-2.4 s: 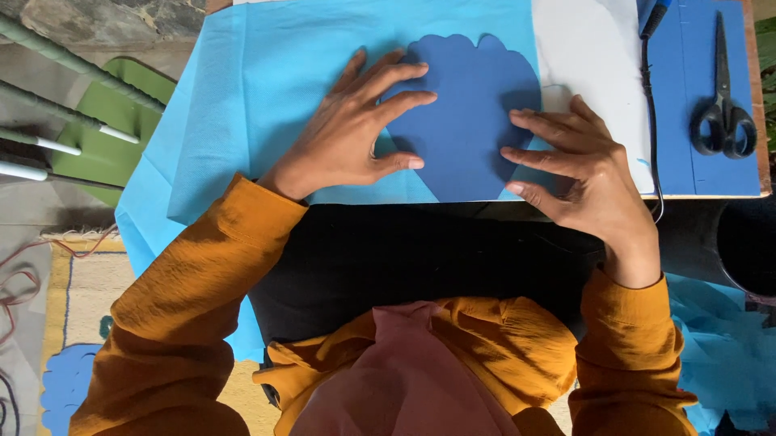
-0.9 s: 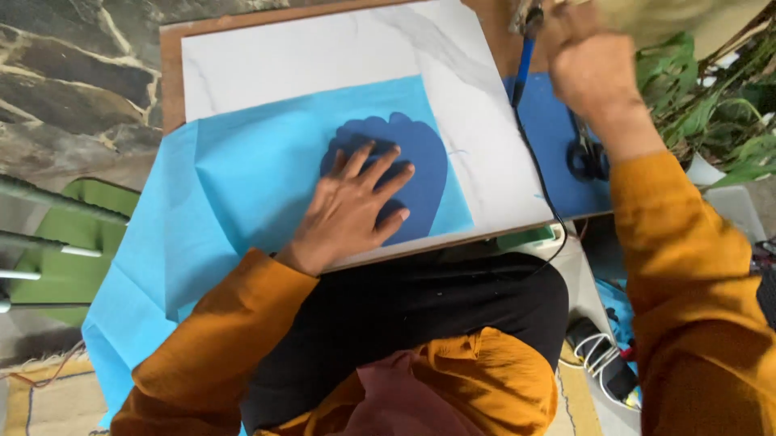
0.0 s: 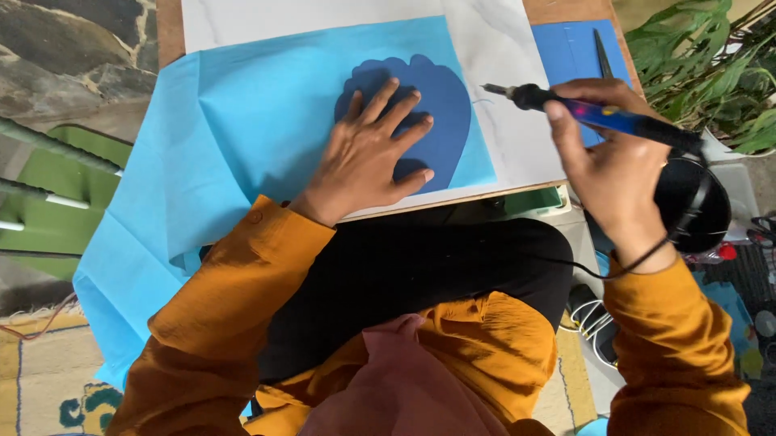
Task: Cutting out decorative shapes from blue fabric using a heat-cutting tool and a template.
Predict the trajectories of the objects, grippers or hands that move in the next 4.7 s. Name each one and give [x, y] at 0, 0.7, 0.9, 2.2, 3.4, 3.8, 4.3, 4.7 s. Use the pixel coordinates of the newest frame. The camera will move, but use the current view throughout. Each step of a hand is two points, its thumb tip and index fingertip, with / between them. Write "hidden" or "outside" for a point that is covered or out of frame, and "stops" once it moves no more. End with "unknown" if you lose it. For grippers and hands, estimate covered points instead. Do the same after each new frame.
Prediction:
blue and black heat-cutting tool: [594, 114] [540, 123] [606, 90] [557, 144] [530, 214] [528, 231] [539, 239] [577, 170]
right hand: [551, 101]/[570, 87] [499, 95]/[504, 86] [567, 78]/[581, 51] [503, 131]/[521, 127] [470, 196]/[495, 188] [466, 212]/[490, 205] [483, 223]/[504, 209] [533, 147]/[570, 145]

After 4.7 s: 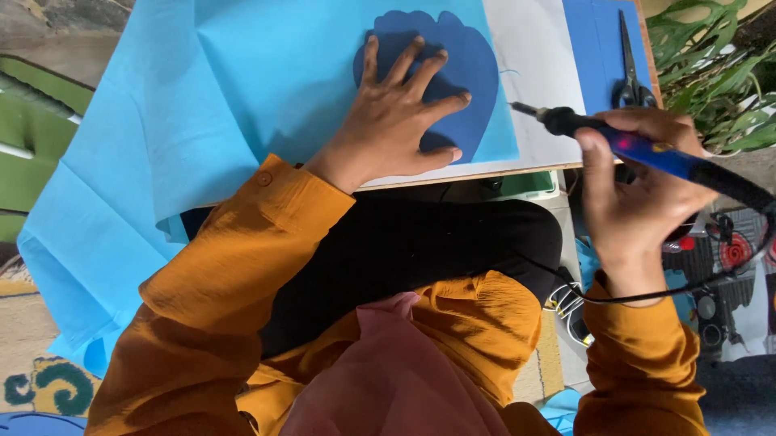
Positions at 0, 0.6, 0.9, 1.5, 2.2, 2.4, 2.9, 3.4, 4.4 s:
blue and black heat-cutting tool: [624, 143] [599, 142] [598, 169] [588, 210] [618, 116] [612, 112] [607, 90] [595, 70] [563, 29]
right hand: [580, 116]/[620, 116] [549, 116]/[583, 120] [541, 142]/[577, 143] [525, 188]/[567, 180] [560, 91]/[597, 93] [556, 88]/[590, 93] [548, 68]/[584, 74] [537, 50]/[574, 61] [507, 17]/[544, 25]

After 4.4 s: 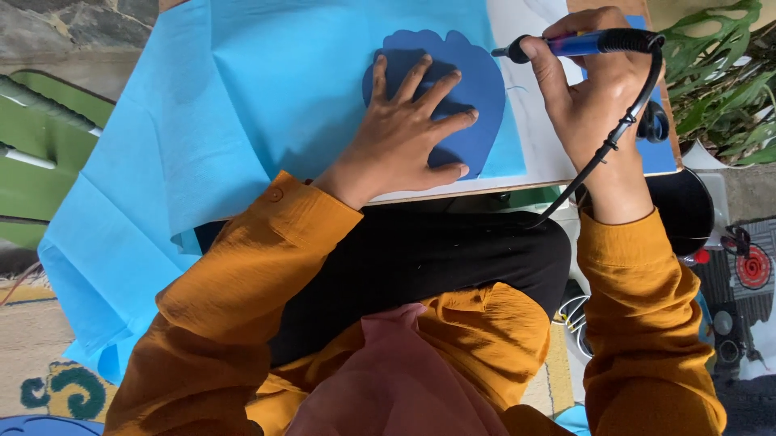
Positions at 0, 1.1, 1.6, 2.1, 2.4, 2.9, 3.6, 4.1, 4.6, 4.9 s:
blue and black heat-cutting tool: [572, 45] [532, 18] [517, 15] [518, 26] [513, 18] [496, 9] [486, 10] [493, 5] [474, 6] [468, 6]
right hand: [517, 33]/[553, 41] [480, 9]/[513, 16] [468, 7]/[497, 11] [466, 22]/[490, 27] [462, 15]/[488, 18] [442, 5]/outside [433, 5]/[459, 7] [438, 2]/[466, 0] [419, 3]/outside [414, 5]/[439, 2]

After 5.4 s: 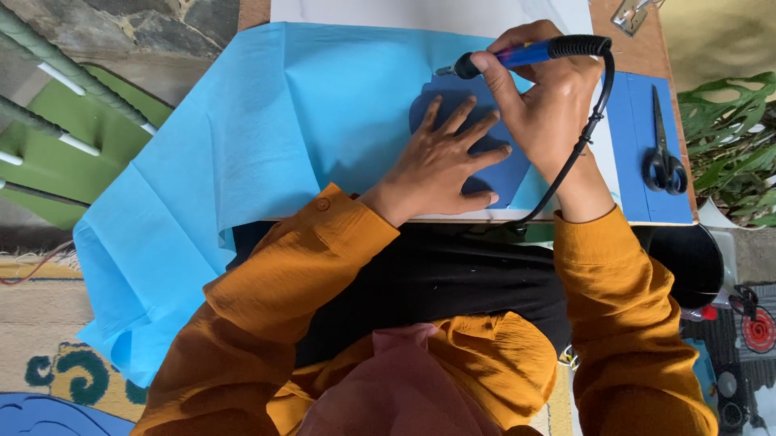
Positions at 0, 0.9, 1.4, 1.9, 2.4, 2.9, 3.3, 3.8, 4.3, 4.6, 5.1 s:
blue and black heat-cutting tool: [523, 56] [507, 70] [500, 78] [494, 91] [497, 105] [498, 115] [505, 126] [498, 120] [475, 106] [628, 124] [599, 213]
left hand: [491, 196]/[505, 150] [489, 189]/[496, 157] [482, 183]/[486, 160] [488, 199]/[484, 166] [488, 202]/[487, 163] [490, 202]/[483, 155] [474, 195]/[480, 171] [474, 194]/[484, 160] [475, 195]/[481, 163] [456, 170]/[457, 165] [413, 153]/[433, 140]
right hand: [470, 53]/[493, 55] [458, 70]/[483, 74] [451, 79]/[472, 78] [444, 95]/[467, 97] [447, 110]/[466, 107] [449, 121]/[468, 113] [454, 131]/[472, 121] [445, 125]/[465, 117] [426, 107]/[451, 97] [575, 106]/[603, 97] [550, 195]/[580, 190]

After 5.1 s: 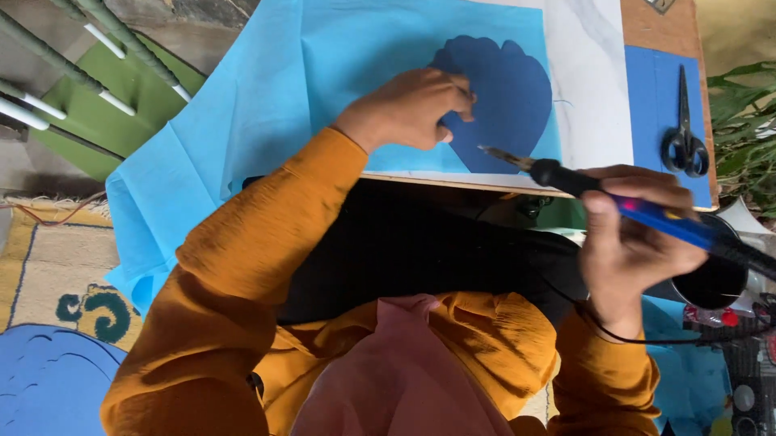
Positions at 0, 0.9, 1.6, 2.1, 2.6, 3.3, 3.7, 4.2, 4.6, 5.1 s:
blue and black heat-cutting tool: [637, 210] [535, 178] [556, 191] [564, 200] [536, 187] [570, 200] [588, 217] [601, 225] [602, 230] [594, 226]
left hand: [439, 134]/[461, 121] [424, 156]/[468, 79] [425, 154]/[469, 85] [423, 152]/[470, 88] [424, 153]/[468, 98] [428, 162]/[457, 129] [428, 163]/[457, 129] [422, 163]/[464, 142] [430, 162]/[459, 147] [431, 165]/[461, 147]
right hand: [585, 187]/[618, 184] [483, 159]/[516, 153] [507, 169]/[536, 170] [515, 177]/[543, 179] [486, 167]/[518, 161] [513, 181]/[547, 177] [528, 196]/[564, 193] [545, 206]/[581, 202] [543, 207]/[580, 206] [533, 207]/[570, 202]

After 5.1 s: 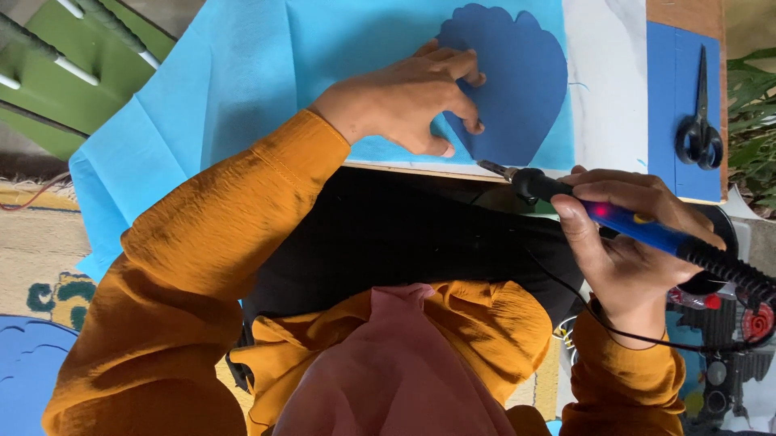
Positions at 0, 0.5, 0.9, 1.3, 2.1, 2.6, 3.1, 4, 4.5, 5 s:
blue and black heat-cutting tool: [616, 218] [606, 203] [599, 199] [589, 192] [624, 238] [637, 245] outside outside outside outside
small light blue fabric scrap: hidden hidden hidden hidden hidden hidden [567, 147] [567, 147] [548, 134] [598, 125]
left hand: [437, 148]/[469, 130] [440, 151]/[472, 130] [443, 151]/[477, 125] [446, 152]/[481, 101] [439, 154]/[480, 121] [439, 154]/[478, 121] [446, 155]/[489, 122] [499, 117]/[534, 92] [513, 129]/[541, 96] [512, 132]/[545, 109]
right hand: [549, 196]/[590, 192] [541, 180]/[583, 177] [532, 177]/[574, 173] [524, 169]/[565, 166] [552, 212]/[592, 208] [567, 219]/[611, 213] outside outside [552, 174]/[572, 136] [604, 164]/[612, 144]

